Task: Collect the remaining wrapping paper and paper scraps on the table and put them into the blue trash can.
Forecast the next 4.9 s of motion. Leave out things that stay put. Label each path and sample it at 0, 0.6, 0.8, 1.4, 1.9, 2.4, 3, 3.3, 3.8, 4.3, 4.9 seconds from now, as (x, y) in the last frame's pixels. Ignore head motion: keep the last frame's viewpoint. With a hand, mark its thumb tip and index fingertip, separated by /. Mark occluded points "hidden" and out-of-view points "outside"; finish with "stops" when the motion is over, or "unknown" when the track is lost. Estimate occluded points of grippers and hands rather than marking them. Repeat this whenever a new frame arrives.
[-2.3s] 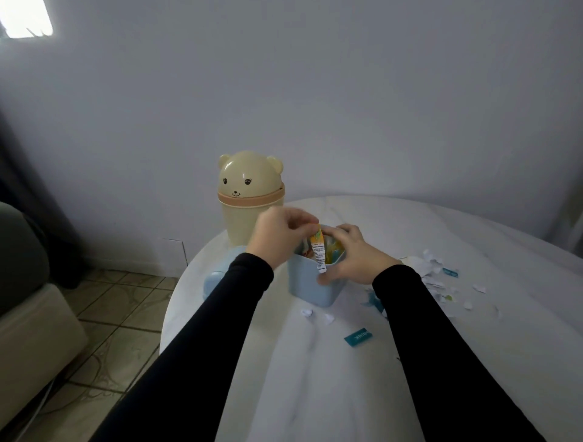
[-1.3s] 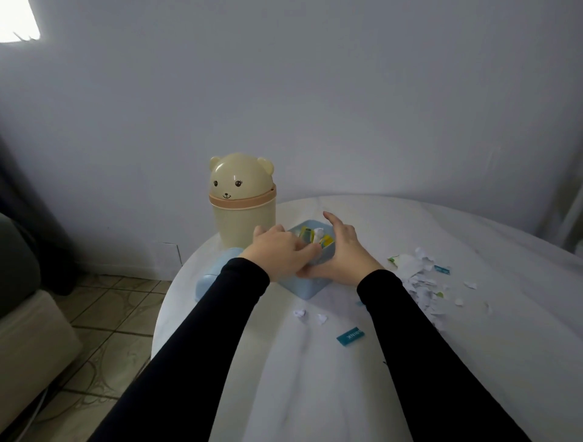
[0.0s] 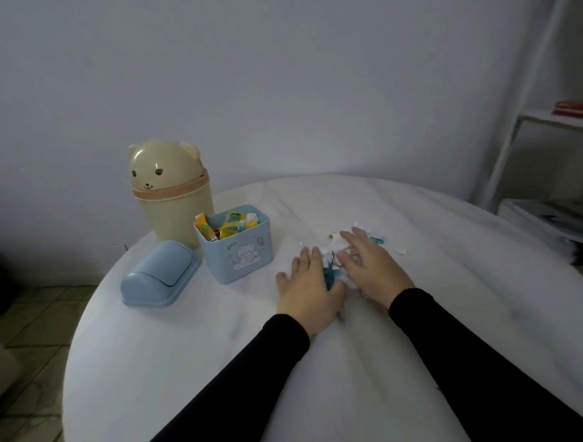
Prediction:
small teal wrapper piece: (329, 277) (324, 246) hidden hidden hidden hidden hidden hidden hidden hidden hidden
long teal wrapper strip: (312, 287) (323, 294) (322, 292) (321, 299) (316, 297) (315, 300) (311, 304) (307, 292) (308, 284) (252, 219) (226, 225)
bunch of white paper scraps: (339, 255) (343, 250) (340, 246) (341, 252) (342, 254) (337, 257) (338, 263) (333, 256) (328, 247) (247, 173) (202, 182)
left hand: (340, 276)/(314, 242) (334, 261)/(330, 235) (336, 256)/(325, 222) (340, 263)/(326, 238) (341, 266)/(330, 246) (332, 259)/(329, 250) (323, 249)/(309, 252) (314, 236)/(305, 248) (314, 227)/(304, 240) (244, 162)/(234, 183) (218, 178)/(213, 200)
right hand: (337, 251)/(339, 231) (346, 228)/(344, 225) (334, 229)/(329, 214) (321, 228)/(321, 222) (340, 234)/(338, 231) (331, 249)/(341, 249) (334, 250)/(340, 246) (342, 244)/(348, 250) (335, 246)/(339, 245) (277, 182)/(276, 188) (231, 191)/(229, 196)

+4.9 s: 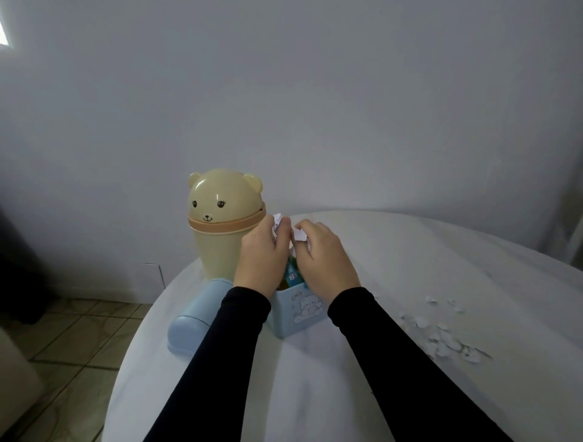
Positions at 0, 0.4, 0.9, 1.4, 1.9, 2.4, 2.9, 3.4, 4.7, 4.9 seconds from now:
small blue trash can: (297, 303) (297, 303) (297, 303) (297, 303) (298, 295) (299, 293) (300, 289) (307, 286) (291, 289) (291, 289)
long teal wrapper strip: (291, 272) (298, 275) (284, 283) stops
bunch of white paper scraps: (289, 230) (294, 233) (297, 250) (306, 266) stops
bunch of small white paper bits: (442, 337) (442, 337) (442, 337) (442, 337) (442, 337) (442, 337) (442, 337) (442, 337) (453, 353) (452, 350)
left hand: (285, 216)/(279, 241) (289, 219)/(293, 230) (294, 209)/(299, 218) (299, 245)/(308, 251) (275, 242)/(296, 230) (294, 255)/(309, 255) (258, 237)/(271, 230) (281, 259)/(286, 263) (381, 327)/(378, 308) (383, 303)/(381, 283)
right hand: (295, 231)/(291, 236) (296, 240)/(294, 248) (300, 243)/(293, 251) (302, 243)/(312, 247) (277, 299)/(314, 260) (268, 312)/(329, 232) (269, 307)/(337, 247) (290, 306)/(332, 242) (430, 310)/(420, 288) (433, 300)/(434, 282)

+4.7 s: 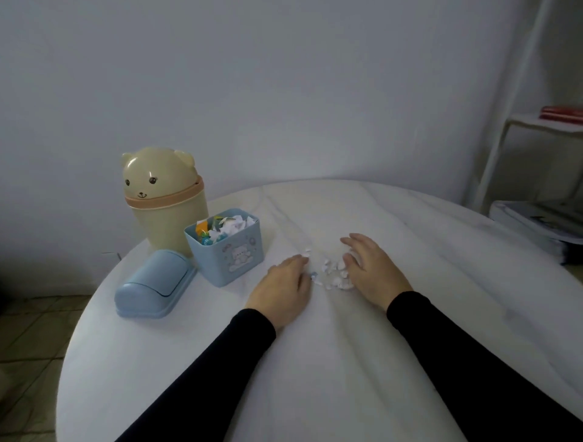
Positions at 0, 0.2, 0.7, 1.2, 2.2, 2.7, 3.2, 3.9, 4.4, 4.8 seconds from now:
bunch of small white paper bits: (335, 274) (341, 276) (345, 278) (347, 280) (340, 276) (335, 279) (329, 255) (213, 209) (210, 216) hidden
left hand: (306, 272)/(307, 259) (309, 253)/(311, 238) (310, 276)/(326, 268) (298, 272)/(291, 278) (329, 283)/(337, 262) (319, 268)/(325, 269) (301, 250)/(308, 251) (216, 206)/(222, 204) (219, 216)/(219, 212) (224, 202)/(229, 199)
right hand: (346, 254)/(341, 238) (352, 247)/(356, 233) (346, 258)/(334, 257) (367, 277)/(383, 290) (339, 284)/(336, 263) (342, 272)/(332, 270) (339, 260)/(331, 254) (230, 213)/(229, 207) (232, 217)/(228, 206) (249, 205)/(241, 206)

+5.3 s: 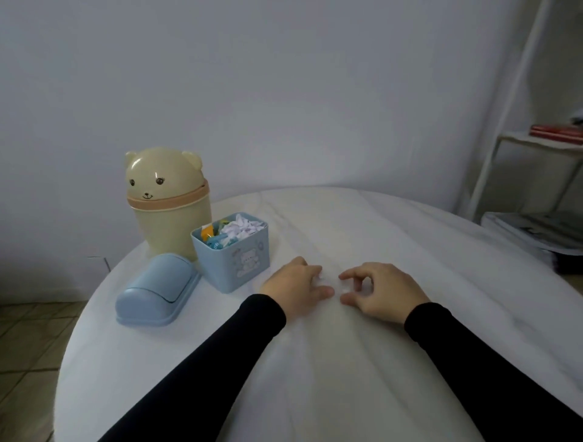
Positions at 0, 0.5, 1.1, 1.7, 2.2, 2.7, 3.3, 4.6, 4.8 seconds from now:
small blue trash can: (232, 254) (232, 254) (232, 254) (232, 254) (232, 254) (232, 254) (232, 254) (232, 257) (254, 260)
blue swing lid: (159, 289) (159, 289) (159, 289) (159, 289) (159, 289) (159, 289) hidden (162, 282) (167, 271)
left hand: (332, 289)/(318, 274) (316, 279)/(316, 280) (309, 278)/(312, 277) (306, 279)/(310, 278) (297, 268)/(302, 271) (301, 293)/(293, 291) (240, 221)/(245, 227) (190, 298)/(159, 261) (208, 278)/(169, 257)
right hand: (339, 295)/(338, 278) (347, 276)/(344, 282) (344, 274)/(341, 281) (343, 275)/(341, 281) (341, 273)/(338, 277) (328, 278)/(327, 283) (270, 222)/(270, 228) (217, 276)/(269, 213) (245, 282)/(294, 214)

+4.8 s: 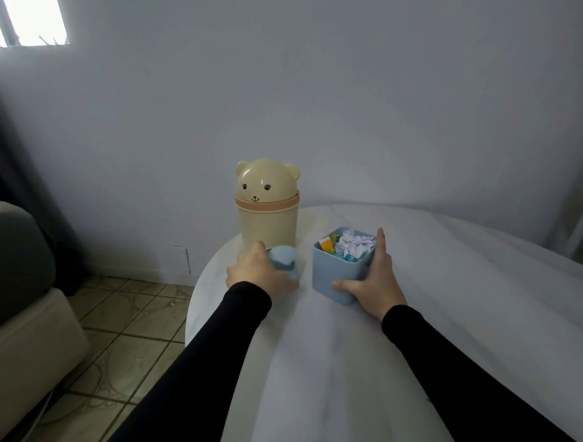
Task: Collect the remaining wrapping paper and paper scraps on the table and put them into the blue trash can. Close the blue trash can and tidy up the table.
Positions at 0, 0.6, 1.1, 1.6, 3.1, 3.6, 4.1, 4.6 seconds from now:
small blue trash can: (342, 266) (357, 276) (366, 280) (368, 281) (337, 240) (403, 235) (430, 221) (425, 216)
blue swing lid: (278, 262) (343, 221) (365, 237) (364, 241) (335, 217) (399, 214) (426, 203) (421, 199)
cream bear-shaped trash can: (267, 206) (267, 206) (267, 206) (267, 206) (274, 208) (319, 211) (361, 202) (366, 198)
left hand: (300, 276)/(265, 253) (362, 242)/(327, 201) (377, 265)/(353, 216) (373, 264)/(356, 219) (301, 229)/(241, 218) (347, 239)/(286, 220) (386, 227)/(330, 213) (391, 223)/(336, 210)
right hand: (331, 285)/(380, 228) (331, 291)/(384, 233) (333, 287)/(372, 243) (329, 294)/(382, 236) (319, 259)/(367, 216) (370, 250)/(429, 222) (395, 234)/(451, 214) (390, 226)/(446, 209)

